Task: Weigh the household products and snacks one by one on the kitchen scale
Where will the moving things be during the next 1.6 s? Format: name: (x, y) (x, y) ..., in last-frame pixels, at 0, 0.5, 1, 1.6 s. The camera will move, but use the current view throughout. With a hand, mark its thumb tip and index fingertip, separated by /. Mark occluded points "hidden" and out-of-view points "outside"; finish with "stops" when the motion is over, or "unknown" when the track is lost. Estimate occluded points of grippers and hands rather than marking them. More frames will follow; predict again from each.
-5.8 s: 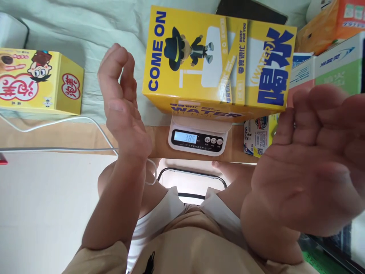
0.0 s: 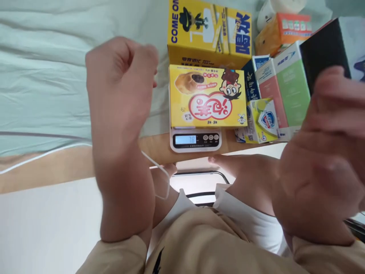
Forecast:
left hand: (150, 59)/(159, 75) (170, 67)/(172, 78) (171, 79)/(166, 103) (176, 90)/(171, 101)

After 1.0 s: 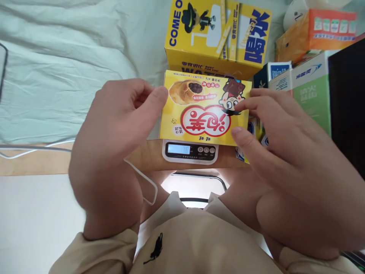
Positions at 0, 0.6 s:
left hand: (163, 90)/(159, 113) (170, 101)/(168, 108)
right hand: (238, 129)/(236, 120) (228, 127)/(234, 98)

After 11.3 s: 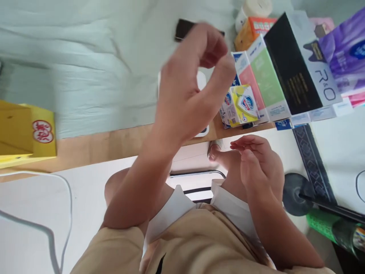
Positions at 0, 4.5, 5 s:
yellow and white Safeguard soap box: (244, 104) (70, 151) (61, 147)
right hand: (243, 148)/(242, 139) (93, 157)/(71, 138) unknown

